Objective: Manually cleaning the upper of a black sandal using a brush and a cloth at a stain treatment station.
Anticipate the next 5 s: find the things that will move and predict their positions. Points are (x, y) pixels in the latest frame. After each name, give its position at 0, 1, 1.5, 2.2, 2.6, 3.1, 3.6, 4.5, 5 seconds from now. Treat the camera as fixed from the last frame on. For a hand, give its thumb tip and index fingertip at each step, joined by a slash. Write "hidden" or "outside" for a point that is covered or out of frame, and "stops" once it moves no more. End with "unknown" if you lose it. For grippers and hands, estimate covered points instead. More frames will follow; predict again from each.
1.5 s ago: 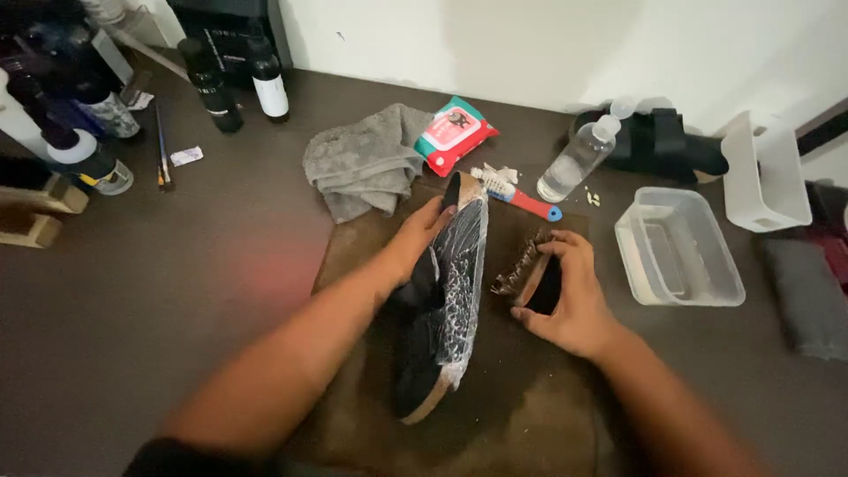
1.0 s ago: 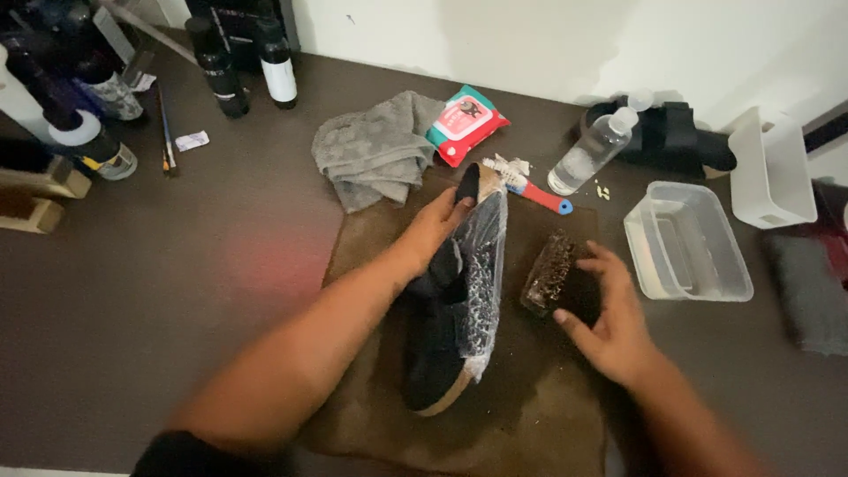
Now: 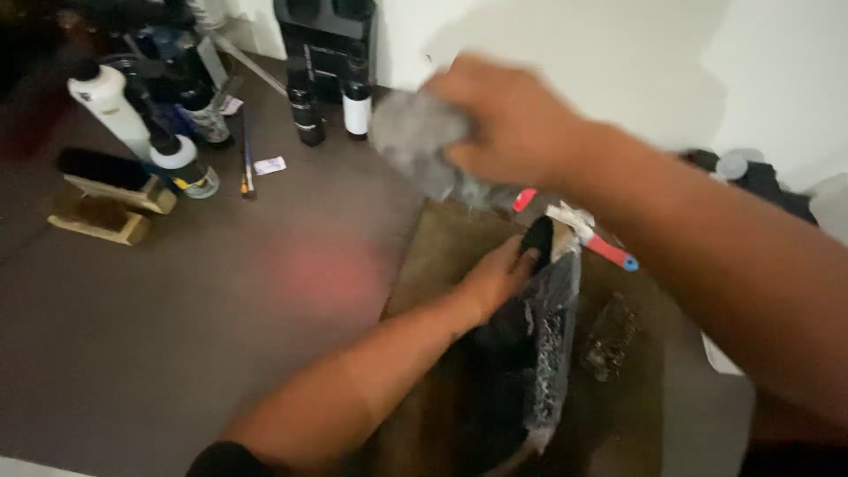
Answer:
black sandal with cork sole: (527, 344) (513, 358) (509, 338) (503, 333) (497, 340) (505, 330) (511, 342) (502, 329) (506, 341)
grey microfiber cloth: (424, 143) (545, 255) (542, 370) (648, 379) (564, 288) (544, 392) (567, 284) outside (591, 273)
left hand: (535, 252)/(537, 249) (544, 262)/(542, 236) (535, 245)/(529, 259) (533, 245)/(540, 234) (531, 241)/(537, 223) (537, 244)/(532, 229) (546, 267)/(551, 247) (537, 252)/(539, 241) (537, 254)/(535, 251)
right hand: (459, 153)/(423, 109) (574, 290)/(541, 248) (573, 437)/(529, 396) (752, 398)/(765, 342) (546, 297)/(577, 222) (558, 437)/(557, 374) (586, 307)/(569, 251) outside (615, 308)/(610, 238)

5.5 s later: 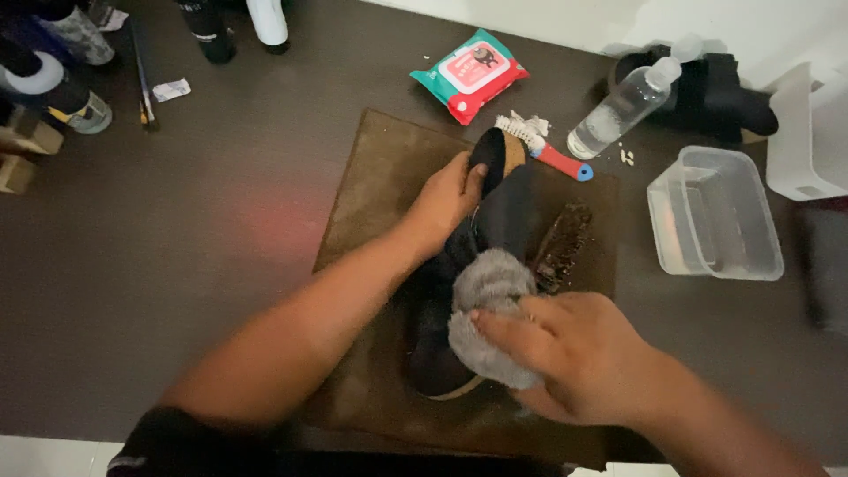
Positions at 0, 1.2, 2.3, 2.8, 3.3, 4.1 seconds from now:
black sandal with cork sole: (466, 262) (487, 280) (482, 282) (470, 268) (456, 266) (453, 274)
grey microfiber cloth: (493, 315) (508, 202) (510, 257) (594, 180) (495, 266) (504, 197)
left hand: (482, 167)/(478, 181) (489, 181)/(482, 185) (487, 176)/(481, 182) (490, 164)/(500, 163) (493, 175)/(498, 176) (491, 177)/(498, 164)
right hand: (505, 380)/(481, 320) (539, 236)/(491, 221) (567, 263)/(511, 238) (637, 233)/(626, 122) (530, 277)/(485, 256) (503, 254)/(528, 251)

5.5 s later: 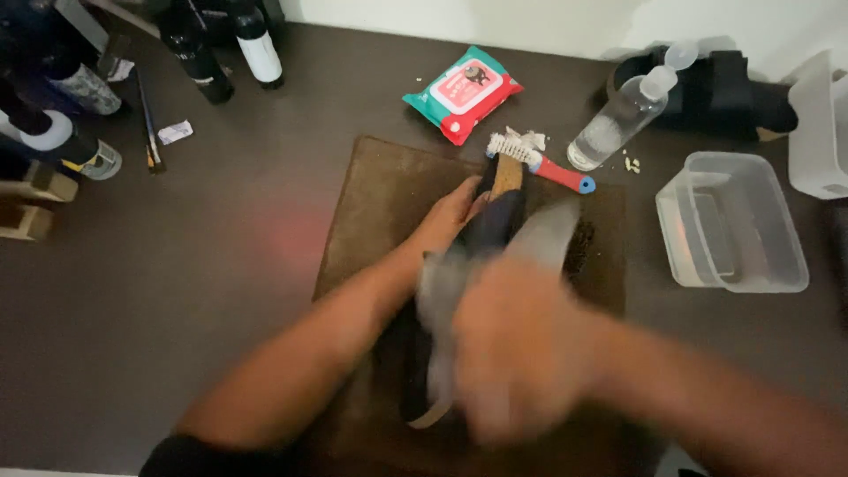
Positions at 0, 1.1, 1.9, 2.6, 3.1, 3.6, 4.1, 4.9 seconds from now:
black sandal with cork sole: (464, 272) (464, 268) (457, 296) (444, 305) (450, 284) (400, 239) (368, 210) (407, 236)
grey microfiber cloth: (477, 291) (460, 317) (492, 179) (476, 190) (611, 306) (507, 148) (437, 152) (348, 156)
left hand: (497, 200)/(506, 192) (487, 194)/(492, 194) (493, 202)/(498, 194) (485, 194)/(494, 194) (475, 187)/(492, 178) (386, 92)/(410, 95) (331, 58)/(354, 68) (391, 98)/(402, 112)
right hand: (474, 357)/(504, 336) (467, 398)/(485, 371) (489, 227)/(509, 232) (471, 255)/(505, 252) (743, 358)/(657, 343) (548, 123)/(534, 109) (414, 164)/(416, 132) (504, 181)/(493, 131)

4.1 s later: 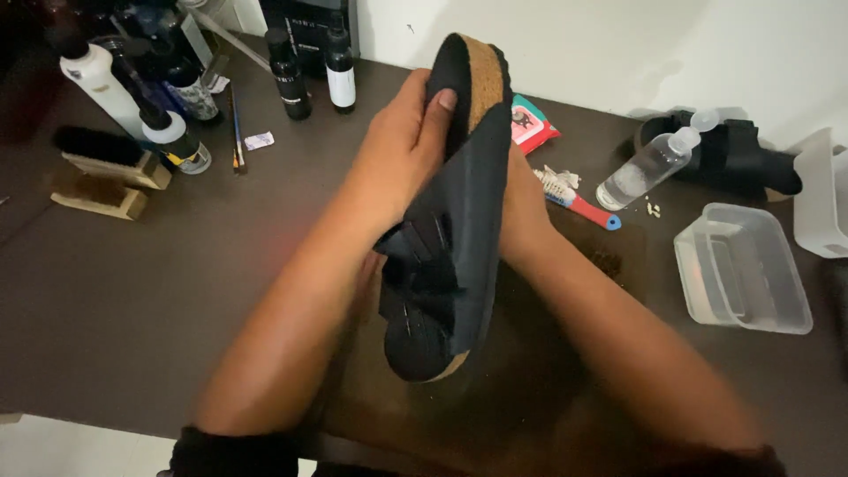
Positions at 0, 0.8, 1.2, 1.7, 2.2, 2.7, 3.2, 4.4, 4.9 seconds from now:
black sandal with cork sole: (448, 215) (472, 241) (486, 281) (486, 276) (491, 291) (499, 296) (505, 299) (506, 297) (494, 294)
grey microfiber cloth: (489, 179) (408, 177) stops
wooden brush with dark bristles: (603, 264) (603, 264) (603, 264) (603, 264) (603, 264) (603, 264) (620, 285) (627, 286) (604, 286)
left hand: (447, 93)/(451, 101) (479, 127)/(479, 139) (524, 171)/(527, 158) (515, 176)/(509, 172) (506, 204)/(488, 199) (522, 209)/(494, 201) (538, 319)/(551, 274) (531, 300)/(516, 269) (498, 269)/(502, 268)
right hand: (474, 184)/(479, 158) (556, 205)/(555, 162) (556, 273)/(550, 210) (537, 397)/(507, 370) (584, 325)/(588, 296) (622, 297)/(624, 280) (574, 350)/(633, 245) (574, 343)/(641, 243) (568, 352)/(618, 247)

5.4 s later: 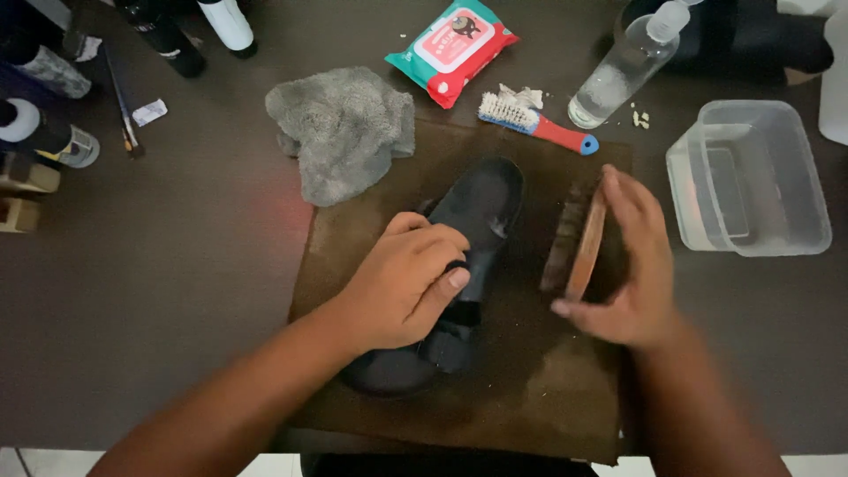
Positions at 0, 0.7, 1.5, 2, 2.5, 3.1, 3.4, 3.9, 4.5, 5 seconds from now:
wooden brush with dark bristles: (576, 242) (519, 242) (521, 239) (507, 265) (489, 309) (509, 260) (517, 243) (509, 273) (520, 233) (507, 278)
left hand: (459, 273)/(456, 274) (470, 288)/(471, 289) (464, 289)/(466, 284) (465, 292)/(463, 291) (468, 300)/(459, 299) (468, 293)/(464, 289) (465, 291)/(462, 288) (462, 293)/(459, 292) (459, 280)/(453, 288) (457, 284)/(452, 290)
right hand: (552, 311)/(601, 189) (490, 341)/(525, 227) (488, 333)/(514, 228) (488, 341)/(511, 247) (477, 368)/(491, 272) (486, 342)/(514, 239) (487, 329)/(513, 232) (493, 343)/(515, 248) (493, 324)/(526, 228) (490, 358)/(506, 265)

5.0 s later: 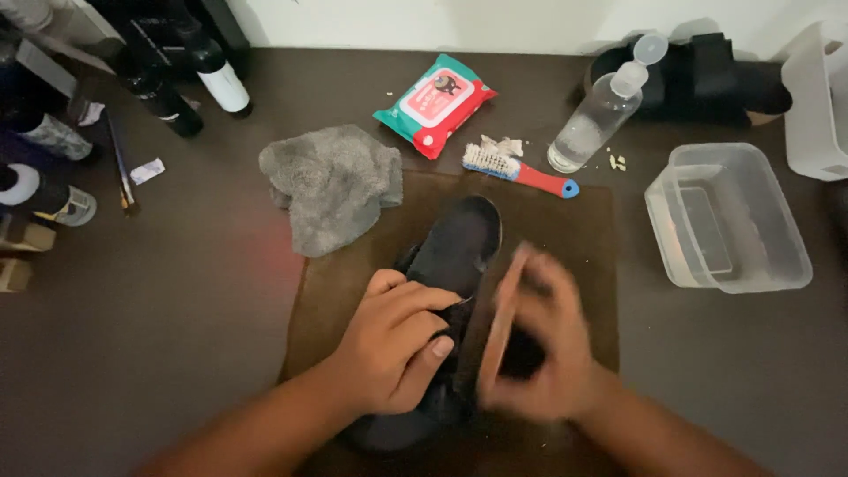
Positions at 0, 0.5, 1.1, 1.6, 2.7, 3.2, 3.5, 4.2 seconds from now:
wooden brush with dark bristles: (496, 325) (477, 360) (505, 296) (492, 315) (504, 297) (487, 324) (504, 300) (474, 353)
right hand: (483, 409)/(494, 312) (469, 425)/(479, 329) (481, 384)/(505, 281) (478, 392)/(498, 293) (480, 381)/(505, 282) (479, 394)/(491, 304) (480, 380)/(503, 292) (475, 414)/(485, 309)

